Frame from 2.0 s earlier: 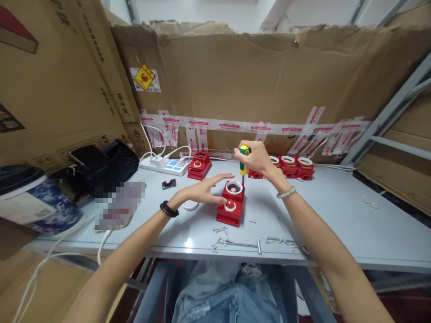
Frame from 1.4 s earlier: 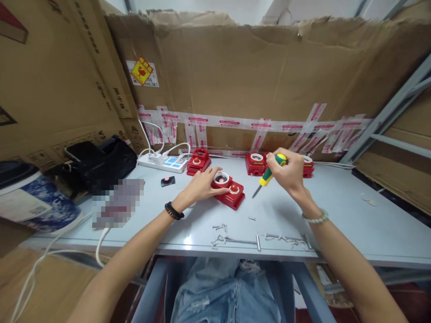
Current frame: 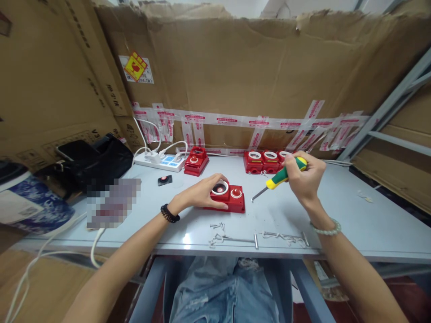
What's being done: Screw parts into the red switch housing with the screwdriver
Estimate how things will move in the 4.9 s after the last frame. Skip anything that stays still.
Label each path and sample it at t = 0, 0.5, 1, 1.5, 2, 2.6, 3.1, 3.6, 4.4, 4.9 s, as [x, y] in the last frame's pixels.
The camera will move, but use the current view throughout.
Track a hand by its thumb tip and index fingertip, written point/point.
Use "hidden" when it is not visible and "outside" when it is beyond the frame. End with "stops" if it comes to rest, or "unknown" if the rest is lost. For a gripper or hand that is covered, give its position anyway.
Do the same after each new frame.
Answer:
green and yellow screwdriver: [277, 179] [260, 167] [262, 168] [245, 167] [247, 167] stops
small silver screw: [253, 203] [240, 188] [241, 191] hidden hidden hidden hidden hidden hidden hidden
left hand: [228, 208]/[229, 186] [230, 214]/[230, 189] [230, 214]/[229, 189] [230, 215]/[229, 189] [234, 209]/[234, 182] [254, 169]/[254, 166] [254, 169]/[252, 166] stops
right hand: [287, 156]/[285, 166] [272, 145]/[271, 155] [270, 148]/[271, 158] [241, 150]/[249, 158] [246, 150]/[244, 153] [248, 154]/[241, 147] [246, 156]/[241, 149] [245, 154]/[244, 153] [248, 156]/[244, 148] [246, 156]/[242, 150]

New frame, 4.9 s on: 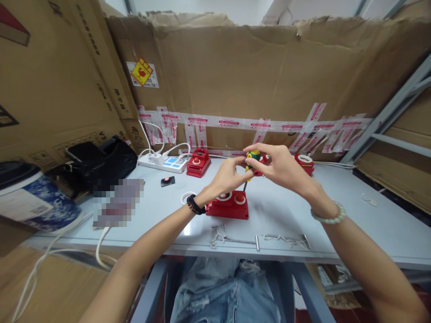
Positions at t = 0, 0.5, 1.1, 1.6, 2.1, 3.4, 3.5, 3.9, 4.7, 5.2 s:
green and yellow screwdriver: [250, 167] [248, 167] [250, 168] [250, 169] [250, 168] [250, 169] [249, 169] [248, 168] [251, 171] [266, 175]
left hand: [252, 171]/[253, 171] [251, 169]/[249, 169] [253, 172]/[255, 170] [257, 175]/[250, 173] [255, 175]/[252, 174] [256, 175]/[252, 173] [255, 176]/[252, 173] [255, 178]/[253, 174] [226, 211]/[233, 183] [226, 204]/[223, 202]
right hand: [247, 159]/[243, 153] [250, 160]/[245, 150] [251, 162]/[245, 155] [243, 156]/[254, 157] [242, 155]/[255, 159] [253, 161]/[248, 158] [249, 162]/[249, 160] [242, 159]/[250, 160] [244, 166]/[248, 162] [268, 165]/[272, 157]

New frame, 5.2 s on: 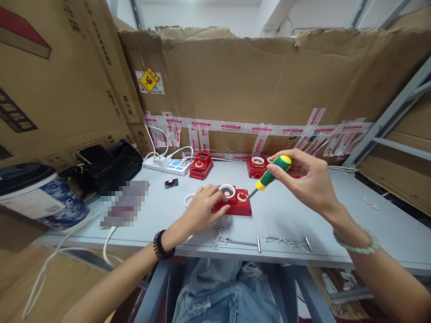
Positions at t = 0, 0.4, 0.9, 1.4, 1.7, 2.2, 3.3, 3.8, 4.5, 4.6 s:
green and yellow screwdriver: [267, 178] [264, 193] [268, 193] [265, 196] [268, 196] [269, 196] [277, 187] [276, 191] [289, 183] [284, 184]
small silver screw: hidden hidden hidden hidden hidden hidden [239, 198] [238, 195] [246, 197] [249, 201]
left hand: [228, 205]/[225, 203] [232, 228]/[229, 227] [230, 228]/[227, 228] [227, 227]/[228, 228] [234, 224]/[237, 223] [246, 240]/[245, 242] [238, 198]/[232, 200] [235, 195]/[228, 197] [237, 194]/[238, 187] [240, 202]/[240, 188]
right hand: [269, 168]/[272, 160] [261, 189]/[264, 179] [270, 185]/[272, 178] [267, 189]/[270, 181] [274, 185]/[277, 179] [276, 186]/[279, 180] [294, 174]/[295, 172] [291, 184]/[296, 177] [301, 173]/[305, 167] [292, 175]/[298, 167]

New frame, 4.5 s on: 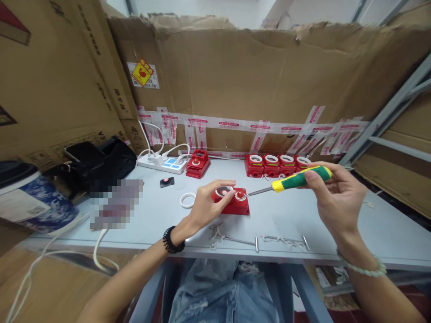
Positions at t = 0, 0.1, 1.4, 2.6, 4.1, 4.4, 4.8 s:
green and yellow screwdriver: [290, 182] [284, 184] [252, 176] [257, 175] stops
left hand: [235, 193]/[236, 186] [238, 202]/[239, 187] [253, 188]/[251, 188] [259, 185]/[252, 183] stops
right hand: [302, 173]/[307, 166] [293, 174]/[299, 166] [252, 170]/[252, 165] [248, 167]/[254, 166] [254, 173]/[250, 161] [250, 169]/[258, 166] [248, 170]/[257, 169]

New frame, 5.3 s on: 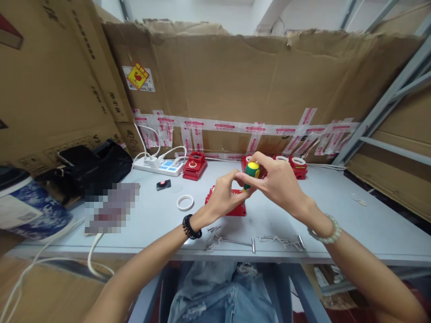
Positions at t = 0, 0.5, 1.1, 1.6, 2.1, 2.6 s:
left hand: [253, 188]/[245, 186] [236, 212]/[239, 187] [246, 206]/[245, 186] [249, 201]/[247, 194] [232, 212]/[238, 192] [231, 212]/[238, 191]
right hand: [240, 172]/[248, 168] [244, 173]/[249, 170] [237, 163]/[252, 168] [256, 178]/[246, 166] [252, 179]/[239, 170] [239, 173]/[254, 173]

